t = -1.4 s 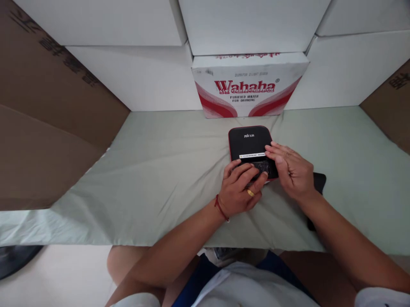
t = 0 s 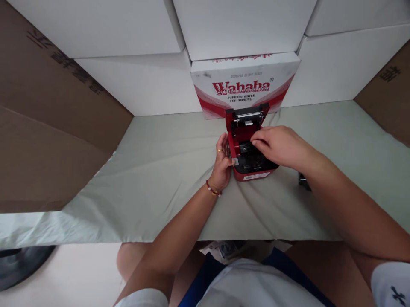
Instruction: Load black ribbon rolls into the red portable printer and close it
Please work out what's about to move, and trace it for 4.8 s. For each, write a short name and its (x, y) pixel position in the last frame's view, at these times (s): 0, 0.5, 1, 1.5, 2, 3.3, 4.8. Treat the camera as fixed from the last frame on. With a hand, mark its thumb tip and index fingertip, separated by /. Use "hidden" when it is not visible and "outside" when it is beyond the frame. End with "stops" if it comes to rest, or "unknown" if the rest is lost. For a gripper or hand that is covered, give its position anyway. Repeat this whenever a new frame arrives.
black ribbon roll: (247, 150) (249, 146) (303, 175) (284, 201) stops
black ribbon roll: (304, 181) (304, 181) (304, 181) (311, 176) (338, 176) (249, 148) (249, 148)
left hand: (238, 161)/(227, 132) (237, 160)/(229, 133) (237, 159)/(229, 133) (236, 158)/(229, 133) (236, 158)/(230, 134) (239, 167)/(235, 149) (232, 157)/(238, 147)
right hand: (255, 141)/(252, 146) (248, 144)/(248, 141) (302, 175)/(288, 168) (312, 171)/(307, 164) (332, 178)/(320, 163) (263, 177)/(252, 161) (274, 152)/(260, 146)

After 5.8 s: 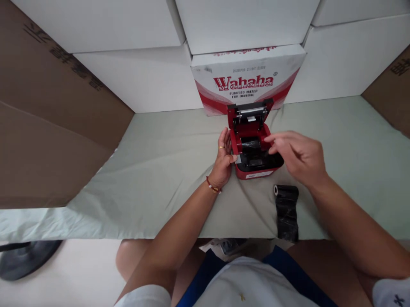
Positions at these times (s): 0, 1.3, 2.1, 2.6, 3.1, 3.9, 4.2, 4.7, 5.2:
black ribbon roll: (286, 198) (286, 198) (272, 143) (253, 147) (251, 148) (251, 148) hidden hidden hidden
black ribbon roll: (251, 146) (317, 171) (314, 201) stops
left hand: (238, 159)/(227, 128) (238, 157)/(232, 130) (238, 156)/(232, 130) (238, 156)/(232, 131) (246, 174)/(251, 158) (261, 178)/(274, 166) (261, 177)/(274, 167) (236, 158)/(244, 146) (237, 158)/(222, 126)
right hand: (274, 143)/(264, 156) (314, 164)/(315, 160) (271, 145)/(264, 133) (250, 139)/(242, 134) (271, 169)/(260, 167) (281, 113)/(265, 112) (277, 144)/(263, 146) (277, 146)/(262, 146) (280, 167)/(263, 165)

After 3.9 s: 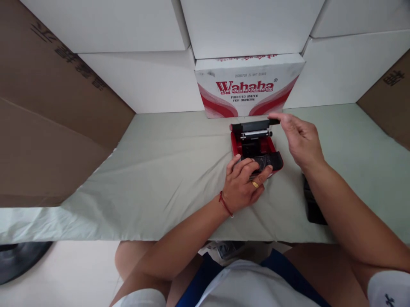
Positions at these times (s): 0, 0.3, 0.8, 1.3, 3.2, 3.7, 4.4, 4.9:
black ribbon roll: (250, 150) hidden hidden hidden (300, 150) (280, 198) stops
black ribbon roll: (311, 200) (311, 200) (311, 200) (311, 200) (311, 200) (313, 178) (259, 145) (250, 145)
left hand: (261, 180)/(273, 168) (260, 180)/(273, 169) (236, 160)/(245, 148) (237, 160)/(223, 129) (238, 150)/(233, 133) (238, 150)/(233, 133) (237, 150)/(233, 135) (237, 149)/(232, 138)
right hand: (281, 117)/(266, 116) (276, 147)/(262, 149) (276, 149)/(262, 149) (279, 169)/(262, 168) (295, 159)/(286, 147) (310, 176)/(304, 168) (259, 145)/(249, 136) (252, 142)/(240, 136)

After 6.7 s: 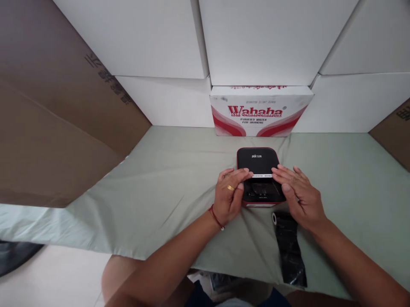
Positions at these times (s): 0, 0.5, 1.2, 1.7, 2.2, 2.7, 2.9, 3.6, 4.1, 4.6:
black ribbon roll: (285, 226) (285, 226) (285, 226) (285, 226) (285, 226) (285, 226) (285, 226) (286, 230) (272, 171) (258, 170)
black ribbon roll: hidden hidden (254, 171) (255, 169) (257, 169) (257, 164) (308, 173) (330, 219) stops
left hand: (241, 186)/(252, 173) (242, 182)/(231, 150) (240, 178)/(235, 152) (241, 176)/(239, 155) (244, 176)/(241, 155) (243, 180)/(241, 155) (243, 180)/(241, 156) (243, 178)/(241, 156) (237, 177)/(234, 157) (262, 204)/(269, 192)
right hand: (282, 187)/(268, 177) (273, 208)/(262, 195) (262, 166)/(257, 169) (256, 166)/(256, 162) (259, 169)/(259, 163) (259, 165)/(255, 158) (310, 170)/(304, 164) (288, 224)/(277, 214) (278, 175)/(269, 161) (259, 164)/(254, 159)

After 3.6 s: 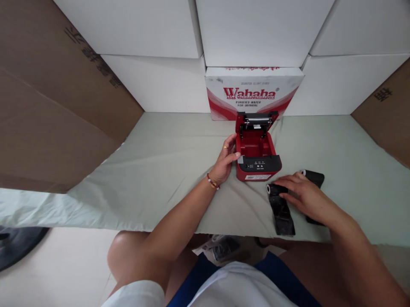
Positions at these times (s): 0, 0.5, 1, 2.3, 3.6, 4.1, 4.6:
black ribbon roll: (278, 194) (267, 144) (253, 147) hidden hidden (253, 150) (252, 148)
left hand: (240, 154)/(237, 135) (235, 152)/(231, 135) (258, 176)/(264, 164) (258, 175)/(263, 159) (241, 156)/(237, 134) stops
right hand: (280, 192)/(270, 185) (272, 148)/(264, 138) (254, 142)/(249, 139) (276, 156)/(264, 152) (275, 169)/(266, 170) (278, 162)/(268, 170) (252, 144)/(253, 146)

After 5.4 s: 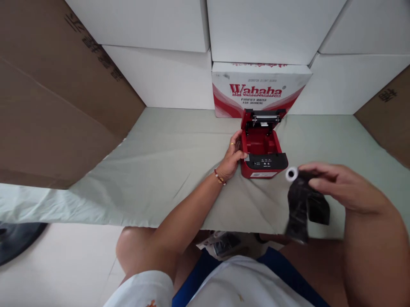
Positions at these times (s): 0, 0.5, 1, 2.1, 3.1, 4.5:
black ribbon roll: (302, 182) (285, 193) stops
black ribbon roll: (320, 207) (315, 179) hidden (258, 151) (260, 147) hidden
left hand: (247, 154)/(243, 131) (247, 154)/(242, 131) (247, 154)/(242, 131) (248, 153)/(243, 131) (261, 176)/(270, 169) (250, 159)/(248, 142)
right hand: (303, 177)/(291, 170) (318, 174)/(311, 167) unknown

